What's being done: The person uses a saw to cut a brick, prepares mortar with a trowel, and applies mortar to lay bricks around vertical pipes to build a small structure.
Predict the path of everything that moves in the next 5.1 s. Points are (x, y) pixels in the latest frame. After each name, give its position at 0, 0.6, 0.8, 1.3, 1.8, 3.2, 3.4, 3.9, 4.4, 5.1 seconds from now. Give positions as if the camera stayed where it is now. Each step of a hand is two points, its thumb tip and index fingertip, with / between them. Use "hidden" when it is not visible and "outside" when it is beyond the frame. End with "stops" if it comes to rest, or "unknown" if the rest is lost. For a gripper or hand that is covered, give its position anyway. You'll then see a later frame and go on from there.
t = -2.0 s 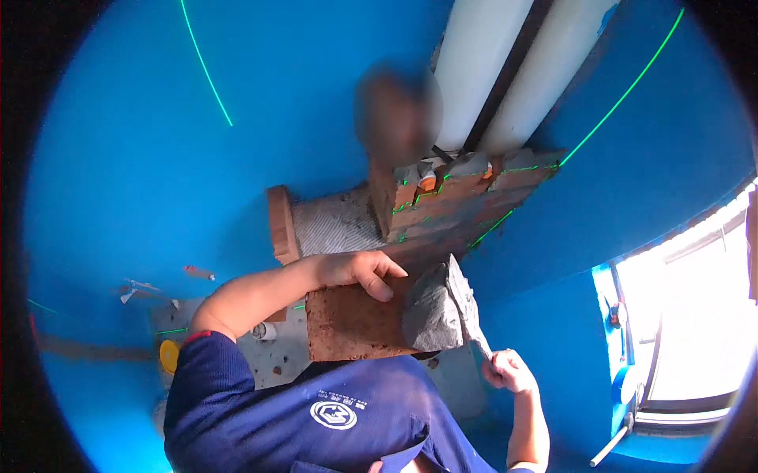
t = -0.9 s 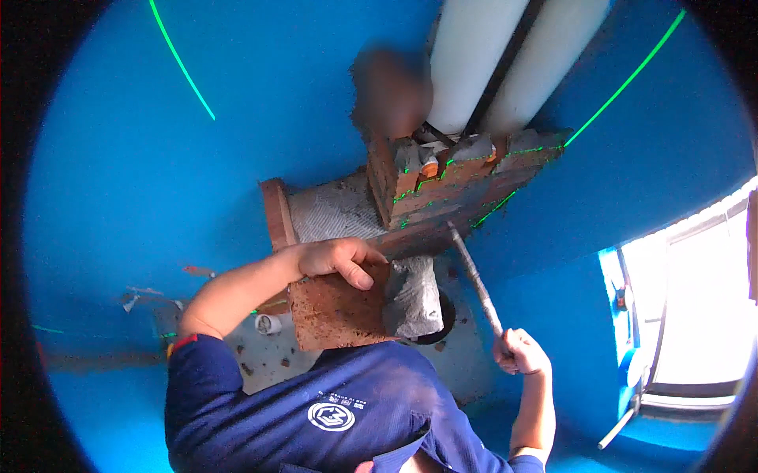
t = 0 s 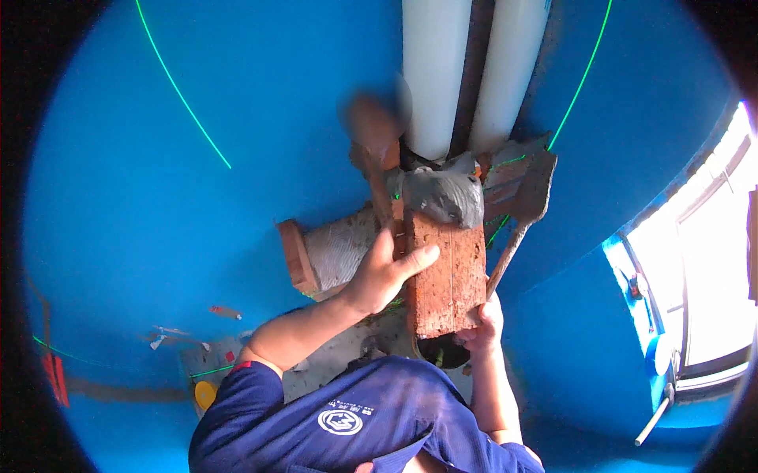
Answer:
red brick with mortar on one end: (448, 263) (447, 284) (464, 285) (468, 161) (446, 161) (473, 164) (480, 168) (476, 166) (475, 171) (469, 170)
long-handled metal brick trowel: (521, 227) (526, 223) (523, 225) (541, 309) (537, 338) (512, 318) (508, 306) (451, 274) (432, 261) (496, 277)
left hand: (434, 244)/(431, 221) (425, 299)/(449, 296) (432, 288)/(463, 273) (460, 172)/(472, 139) (444, 164)/(443, 135) (484, 167)/(474, 136) (491, 172)/(483, 140) (487, 171)/(481, 138) (483, 172)/(477, 141) (478, 172)/(473, 142)
right hand: (488, 308)/(470, 271) (508, 303)/(470, 291) (519, 286)/(481, 286) (524, 340)/(497, 336) (514, 364)/(495, 359) (484, 352)/(465, 355) (474, 349)/(457, 349) (421, 332)/(421, 336) (400, 312)/(406, 320) (458, 324)/(458, 332)

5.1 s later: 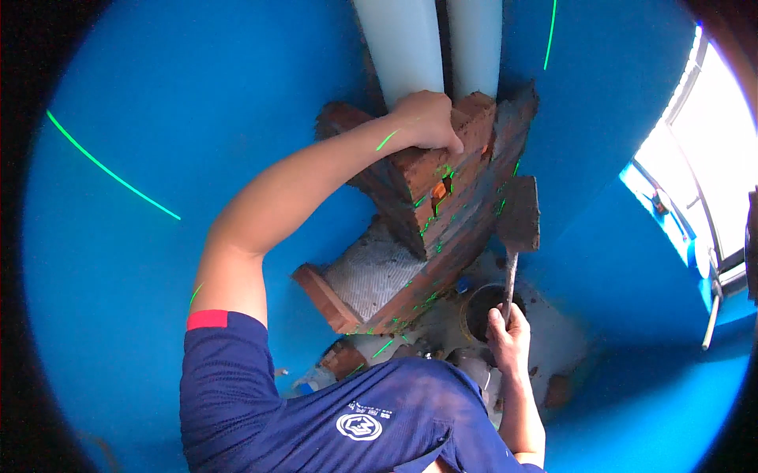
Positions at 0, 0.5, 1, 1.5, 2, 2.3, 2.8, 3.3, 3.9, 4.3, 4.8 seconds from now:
long-handled metal brick trowel: (514, 251) (541, 236) (553, 216) (574, 115) (566, 151) (516, 212) (547, 135) (544, 137) (570, 148) (536, 248) (514, 219)
left hand: (454, 152)/(437, 124) (441, 156)/(438, 105) (439, 158)/(439, 115) (424, 160)/(415, 125) (442, 151)/(419, 133) (433, 151)/(414, 131) (440, 145)/(414, 129) (436, 145)/(410, 130) (435, 143)/(409, 128) (426, 130)/(414, 112) (343, 172)/(335, 176)
right hand: (491, 311)/(494, 320) (539, 298)/(540, 304) (572, 268)/(564, 269) (626, 171)/(603, 135) (614, 205)/(597, 178) (543, 273)/(535, 250) (588, 203)/(575, 172) (592, 173)/(569, 151) (567, 231)/(560, 222) (538, 288)/(535, 303) (523, 272)/(525, 288)

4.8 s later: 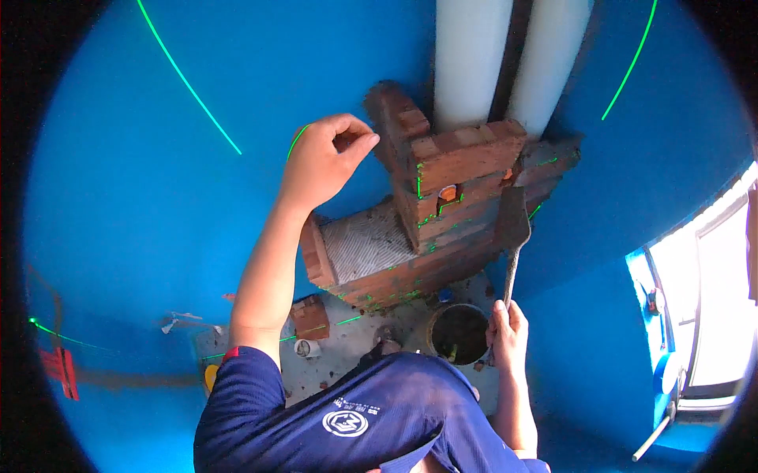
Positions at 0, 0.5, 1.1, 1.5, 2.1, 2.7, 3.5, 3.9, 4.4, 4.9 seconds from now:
long-handled metal brick trowel: (514, 251) (449, 278) (415, 239) (415, 227) (411, 209) (455, 181) (462, 203) (455, 178) (438, 156) (465, 139)
left hand: (377, 140)/(368, 141) (346, 244)/(345, 247) (353, 298)/(352, 298) (345, 288)/(345, 289) (344, 290)/(344, 291) (340, 200)/(341, 189) (404, 139)/(417, 113) stops
right hand: (500, 302)/(496, 317) (463, 338)/(473, 341) (422, 297)/(432, 287) (414, 288)/(430, 281) (401, 286)/(419, 268) (478, 243)/(443, 232) (479, 261)/(453, 270) (469, 240)/(457, 256) (463, 193)/(461, 222) (477, 208)/(480, 223)

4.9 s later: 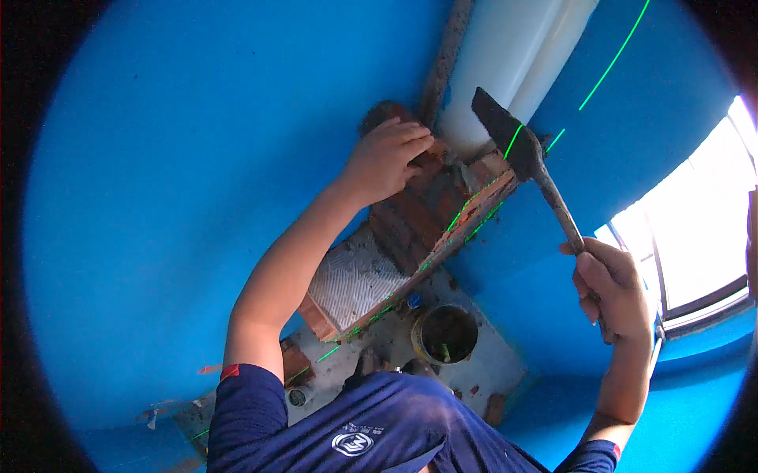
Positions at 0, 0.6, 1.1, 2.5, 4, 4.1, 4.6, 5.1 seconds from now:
red brick with mortar on one end: (486, 177) (486, 177) (517, 183) (519, 194) (546, 206) (547, 206) (541, 206) (538, 208)
long-handled metal brick trowel: (545, 183) (530, 235) (592, 188) (583, 194) (471, 241) (466, 242) (448, 260) (445, 264)
left hand: (416, 169)/(433, 139) (412, 166)/(430, 141) (501, 162)/(494, 137) (490, 181)/(491, 144) (491, 177)/(492, 147) (489, 178)/(490, 148) (486, 175)/(489, 146) (485, 174)/(487, 143)
right hand: (583, 254)/(566, 259) (580, 295)/(583, 276) (618, 229)/(605, 210) (604, 225)/(590, 204) (457, 269)/(440, 282) (453, 271)/(436, 283) (437, 286)/(420, 302) (437, 293)/(418, 309)

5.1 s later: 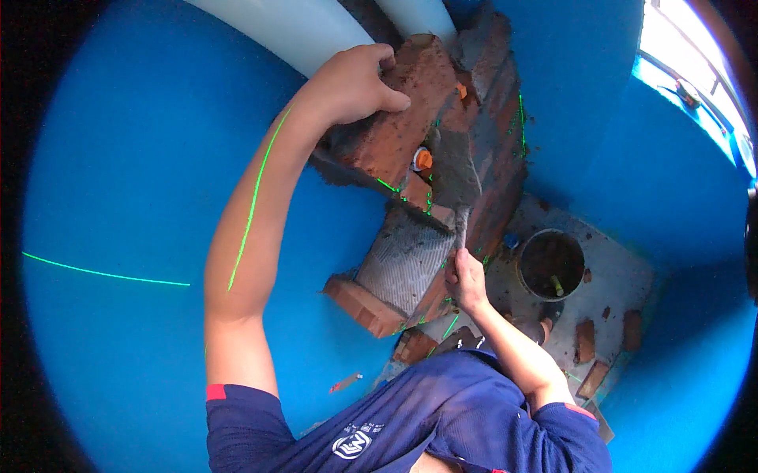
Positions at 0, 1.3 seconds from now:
long-handled metal brick trowel: (462, 213) (415, 257)
right hand: (464, 251)/(456, 274) (413, 299)/(412, 302)

